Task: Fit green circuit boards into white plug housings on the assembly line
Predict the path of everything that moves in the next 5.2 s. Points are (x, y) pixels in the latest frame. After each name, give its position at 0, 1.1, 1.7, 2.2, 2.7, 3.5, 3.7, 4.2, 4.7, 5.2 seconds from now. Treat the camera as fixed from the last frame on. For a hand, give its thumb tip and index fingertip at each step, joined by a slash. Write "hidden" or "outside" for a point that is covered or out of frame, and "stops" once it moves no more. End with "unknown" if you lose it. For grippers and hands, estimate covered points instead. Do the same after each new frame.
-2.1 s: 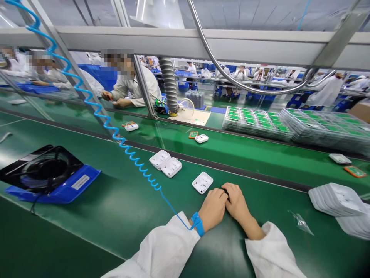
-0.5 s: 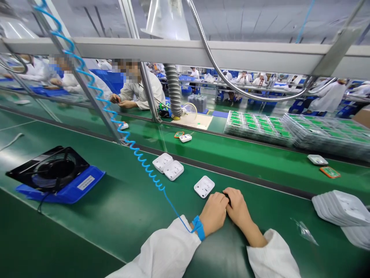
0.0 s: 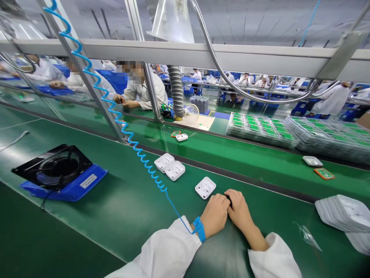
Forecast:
white plug housing: (205, 188) (205, 188) (205, 188) (205, 188) (205, 188) (205, 188) (205, 188) (205, 188) (200, 187) (194, 174)

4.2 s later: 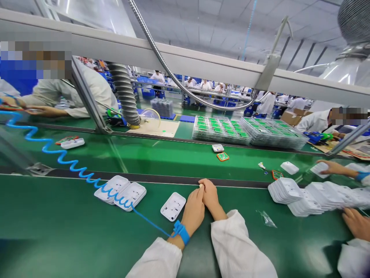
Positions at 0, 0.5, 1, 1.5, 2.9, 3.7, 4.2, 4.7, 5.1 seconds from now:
white plug housing: (173, 206) (168, 209) (158, 195) (135, 192) (129, 195) stops
white plug housing: (290, 168) (290, 168) hidden hidden (254, 164) (197, 212) (116, 187) (108, 186) (108, 186)
green circuit board with orange rim: (277, 175) (277, 175) (277, 175) (277, 175) (277, 175) (277, 175) (221, 175) (214, 175) (194, 229)
left hand: (199, 204)/(204, 186) (195, 209)/(193, 188) (162, 205)/(157, 184) (141, 200)/(134, 181) (201, 223)/(205, 205) (190, 219)/(195, 201) (112, 191)/(112, 186) (105, 187)/(105, 188) (108, 187)/(105, 180)
right hand: (203, 186)/(198, 182) (202, 185)/(199, 183) (202, 186)/(199, 184) (201, 186)/(198, 185) (253, 166)/(261, 162) (212, 191)/(207, 185) (219, 173)/(227, 169) (220, 170)/(220, 171) (210, 210)/(212, 213)

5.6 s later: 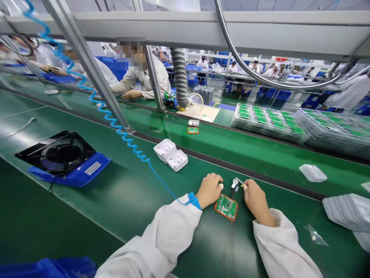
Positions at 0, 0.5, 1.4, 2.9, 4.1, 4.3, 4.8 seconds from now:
white plug housing: (313, 172) (313, 172) (313, 172) (258, 155) (177, 156) stops
stack of white plug housings: hidden (363, 178) (363, 178) (363, 178) (363, 178) (363, 178) (281, 154)
left hand: (220, 185)/(222, 183) (222, 188)/(225, 187) (236, 194)/(240, 192) (225, 194)/(227, 191) (173, 155)/(171, 153) (173, 156)/(171, 152) (212, 182)/(216, 169)
right hand: (247, 186)/(244, 187) (263, 198)/(259, 197) (252, 198)/(248, 196) (256, 165)/(263, 157) (233, 193)/(227, 189) (233, 195)/(228, 191) (278, 161)/(293, 153)

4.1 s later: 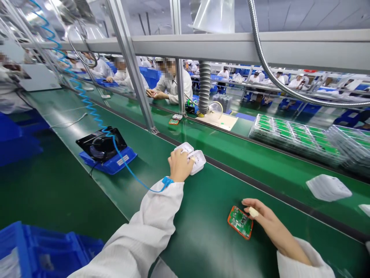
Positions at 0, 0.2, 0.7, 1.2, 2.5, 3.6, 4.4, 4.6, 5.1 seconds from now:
stack of white plug housings: (328, 188) (328, 188) (310, 175) (302, 167) (174, 165) stops
white plug housing: hidden hidden hidden (276, 162) (276, 162) (226, 196) (172, 162) (169, 161) (169, 161)
white plug housing: (365, 209) (365, 209) (365, 209) (365, 209) (365, 209) (365, 209) (271, 170) (260, 175) (235, 180)
left hand: (192, 159)/(190, 156) (192, 159)/(189, 156) (229, 191)/(234, 179) (234, 204)/(243, 192) (171, 163)/(168, 160) (215, 199)/(225, 188) (167, 160)/(166, 160) (168, 157)/(164, 153) (221, 192)/(228, 188)
right hand: (250, 207)/(243, 202) (250, 210)/(244, 205) (304, 182)/(324, 175) (294, 173)/(315, 167) (262, 201)/(262, 192) (245, 184)/(243, 176) (280, 172)/(272, 172) (273, 177)/(262, 182) (264, 186)/(263, 183)

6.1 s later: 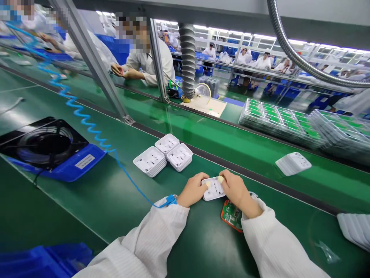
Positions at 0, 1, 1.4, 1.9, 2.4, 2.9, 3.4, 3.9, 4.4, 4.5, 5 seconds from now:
white plug housing: (214, 187) (213, 185) (213, 188) (213, 188) (213, 188) (213, 188) (213, 188) (212, 187) (206, 193) (207, 195) (209, 190)
stack of white plug housings: (293, 163) (272, 154) (248, 165) (147, 178) (168, 183) (164, 182) stops
white plug housing: hidden hidden (257, 154) (257, 154) (257, 154) (257, 154) (229, 145) (233, 189) (221, 212) (226, 222) (222, 201)
left hand: (207, 184)/(211, 181) (207, 180)/(209, 168) (217, 195)/(224, 174) (153, 175)/(156, 157) (168, 179)/(166, 175) (144, 196)/(136, 185) (200, 207)/(203, 181) (208, 201)/(208, 178) (211, 207)/(215, 179) (213, 212)/(219, 181) (213, 208)/(203, 177)
right hand: (223, 178)/(220, 178) (269, 160)/(285, 149) (249, 175)/(254, 156) (222, 210)/(210, 193) (231, 209)/(224, 199) (243, 158)/(247, 151) (236, 149)/(234, 148) (237, 171)/(235, 170) (227, 186)/(222, 176) (222, 190)/(216, 181) (233, 184)/(228, 181)

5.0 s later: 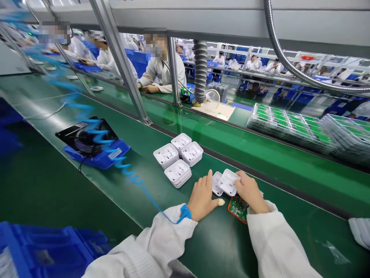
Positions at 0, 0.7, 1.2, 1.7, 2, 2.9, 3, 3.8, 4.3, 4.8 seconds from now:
green circuit board with orange rim: (239, 208) (239, 208) (239, 208) (239, 208) (242, 209) (253, 234) (255, 230) hidden hidden hidden
white plug housing: (217, 183) (221, 182) (219, 185) (218, 174) stops
white plug housing: (230, 182) (238, 185) (220, 180) (221, 173) (221, 174) (258, 222) (260, 220) (246, 211) stops
left hand: (220, 199)/(212, 171) (221, 194)/(217, 170) (223, 196)/(213, 166) (222, 177)/(213, 157) (210, 164)/(210, 164) (240, 199)/(243, 195) (238, 196)/(242, 194) (236, 194)/(239, 194) (235, 194)/(238, 193) (233, 194)/(237, 191)
right hand: (239, 179)/(235, 177) (249, 180)/(250, 182) (232, 170)/(232, 170) (255, 193)/(263, 202) (254, 193)/(255, 195) (252, 206)/(246, 199) (256, 204)/(254, 196) (244, 205)/(240, 205) (242, 206)/(238, 207) (242, 210)/(241, 207)

